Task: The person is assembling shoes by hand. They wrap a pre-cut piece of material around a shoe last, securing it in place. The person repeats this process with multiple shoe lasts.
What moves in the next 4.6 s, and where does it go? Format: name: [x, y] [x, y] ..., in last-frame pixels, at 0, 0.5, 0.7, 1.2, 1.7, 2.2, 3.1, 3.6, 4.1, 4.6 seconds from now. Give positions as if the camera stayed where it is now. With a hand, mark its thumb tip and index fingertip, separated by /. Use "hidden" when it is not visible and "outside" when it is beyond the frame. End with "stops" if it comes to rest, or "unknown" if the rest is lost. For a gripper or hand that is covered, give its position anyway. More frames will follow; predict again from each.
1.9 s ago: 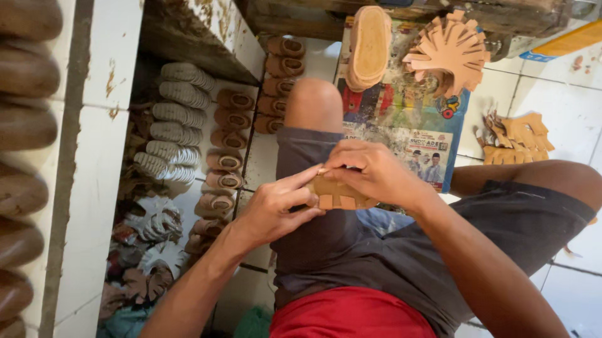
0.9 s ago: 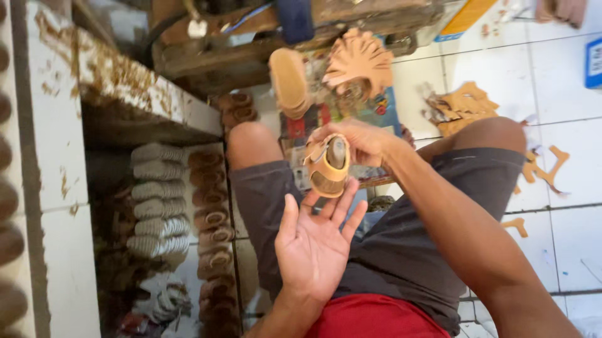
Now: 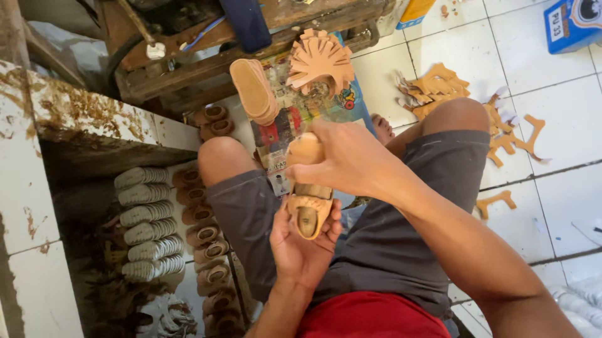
small tan sandal on a last: [309, 186] [270, 189] [258, 196] [256, 197] [253, 207] [284, 147] [319, 168] [334, 214] [336, 249] [340, 255]
left hand: [286, 201]/[320, 192] [265, 220]/[249, 215] [256, 220]/[240, 213] [252, 223]/[242, 211] [257, 222]/[247, 212] [293, 183]/[254, 176] [312, 194]/[297, 153] [322, 218]/[319, 191] [317, 238]/[326, 221] [328, 240]/[334, 242]
right hand: [294, 173]/[311, 145] [287, 191]/[267, 161] [252, 191]/[237, 176] [248, 189]/[238, 185] [278, 215]/[250, 209] [303, 160]/[292, 134] [331, 187]/[326, 149] [346, 207]/[333, 189] [347, 230]/[335, 220] [342, 233]/[332, 224]

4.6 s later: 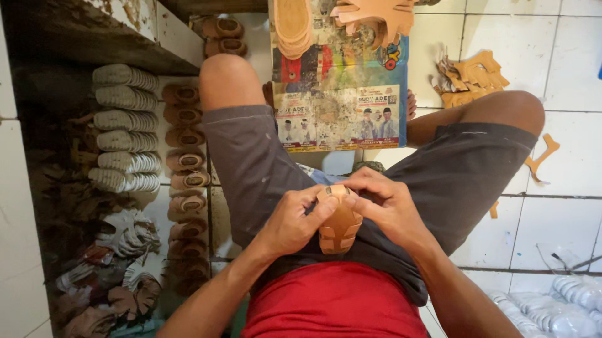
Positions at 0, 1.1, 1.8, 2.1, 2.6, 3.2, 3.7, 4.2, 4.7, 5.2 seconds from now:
small tan sandal on a last: [339, 220] [329, 133] [365, 159] [380, 154] [364, 134] [201, 138] [223, 131] hidden hidden hidden
left hand: [332, 201]/[335, 204] [295, 99]/[346, 90] [378, 189]/[350, 126] [381, 179]/[368, 118] [380, 167]/[335, 90] [199, 126]/[188, 131] [226, 124]/[210, 131] [201, 119]/[199, 112] outside outside
right hand: [348, 198]/[338, 186] [369, 181]/[369, 165] [388, 122]/[361, 125] [388, 116]/[371, 122] [378, 96]/[358, 97] [352, 70]/[349, 60] [392, 118]/[390, 112] [302, 84]/[300, 68] [267, 61]/[270, 49] [280, 70]/[274, 59]

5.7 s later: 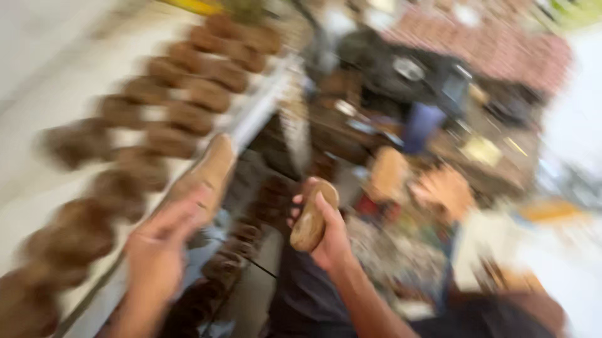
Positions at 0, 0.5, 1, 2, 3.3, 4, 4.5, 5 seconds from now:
light brown wooden shoe last: [313, 216] [418, 267] [418, 260] [429, 227] outside [451, 263] [436, 260] [419, 258]
darker brown wooden shoe last: [205, 180] [383, 233] [379, 239] stops
tan oval insole: [388, 173] [388, 173] [392, 175] [430, 202] [451, 304] [457, 232] [442, 230] hidden
left hand: [196, 210]/[201, 195] [389, 245]/[396, 235] [384, 181]/[406, 180] [447, 261]/[420, 208] outside/[450, 304] [462, 299]/[447, 230] [448, 286]/[433, 228] [424, 268]/[411, 236]
right hand: [321, 199]/[312, 183] [439, 251]/[425, 246] [426, 253]/[428, 243] [420, 264]/[453, 243] outside/[429, 306] [433, 293]/[475, 288] [424, 298]/[457, 284] [449, 219]/[454, 201]

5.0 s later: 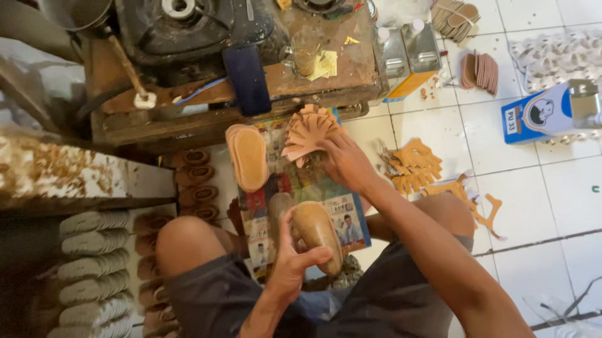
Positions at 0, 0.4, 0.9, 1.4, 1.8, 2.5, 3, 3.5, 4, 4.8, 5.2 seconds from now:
light brown wooden shoe last: [318, 235] [332, 175] [321, 149] [354, 226] [327, 239] outside outside outside outside outside outside
tan fan-shaped sandal upper: [311, 132] [309, 127] [403, 89] [411, 235] [385, 260] outside outside outside outside outside outside
left hand: [326, 250]/[300, 208] [353, 196]/[327, 154] [329, 156]/[304, 131] [385, 286]/[334, 189] [349, 277]/[302, 198] outside/[321, 278] outside/[331, 336] outside outside outside outside
right hand: [324, 162]/[317, 142] [318, 136]/[317, 128] [413, 99]/[423, 90] [355, 253]/[387, 229] [369, 277]/[381, 251] [344, 323]/[358, 273] outside/[341, 336] outside outside outside outside

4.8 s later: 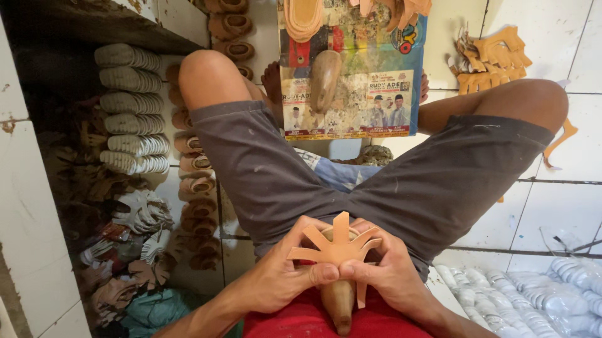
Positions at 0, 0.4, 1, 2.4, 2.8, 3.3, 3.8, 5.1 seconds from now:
light brown wooden shoe last: [339, 291] [339, 293] [340, 291] [311, 305] [306, 301] [304, 305] [296, 308] [298, 318]
tan oval insole: hidden hidden hidden [312, 245] [314, 246] [310, 246] [300, 251] [294, 266]
tan fan-shaped sandal upper: [339, 252] [340, 253] [340, 250] [309, 272] [306, 272] [298, 270] [291, 276] [291, 297]
left hand: [333, 271]/[333, 239] [336, 273]/[335, 238] [338, 271]/[336, 237] [293, 281]/[289, 241] [287, 280]/[284, 239] [284, 280]/[290, 245] [273, 288]/[272, 248] [277, 311]/[269, 255]
right hand: [345, 267]/[346, 240] [347, 268]/[348, 243] [353, 266]/[346, 240] [355, 270]/[348, 278] [367, 301]/[363, 302] [348, 271]/[340, 275] [334, 273]/[327, 275] [324, 288]/[284, 251]

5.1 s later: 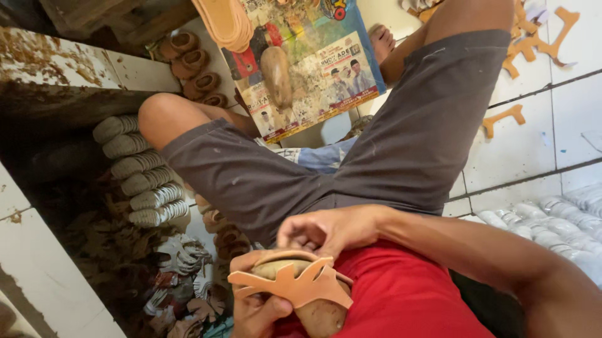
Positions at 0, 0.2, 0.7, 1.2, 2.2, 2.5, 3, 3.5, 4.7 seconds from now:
light brown wooden shoe last: [310, 302] [311, 294] [337, 285] [364, 273] [312, 233] [358, 251] [363, 260] [386, 281] [328, 265]
tan oval insole: [293, 255] hidden hidden hidden hidden hidden [370, 211] [388, 277] hidden
tan fan-shaped sandal upper: [296, 284] [294, 273] [326, 250] [368, 240] [300, 198] [364, 219] [370, 235] [407, 299] [326, 241]
left hand: [286, 301]/[268, 253] [300, 295]/[281, 253] [314, 276]/[317, 231] [340, 253]/[340, 248] [288, 210]/[302, 196] [328, 222]/[335, 225] [334, 230]/[341, 234] [346, 275]/[366, 237] [325, 242]/[319, 217]
right hand: [320, 266]/[281, 246] [326, 259]/[295, 191] [337, 260]/[332, 237] [391, 240]/[369, 217] [308, 208]/[301, 187] [378, 213]/[356, 194] [393, 234]/[374, 208] [407, 303]/[390, 266] [327, 206]/[338, 196]

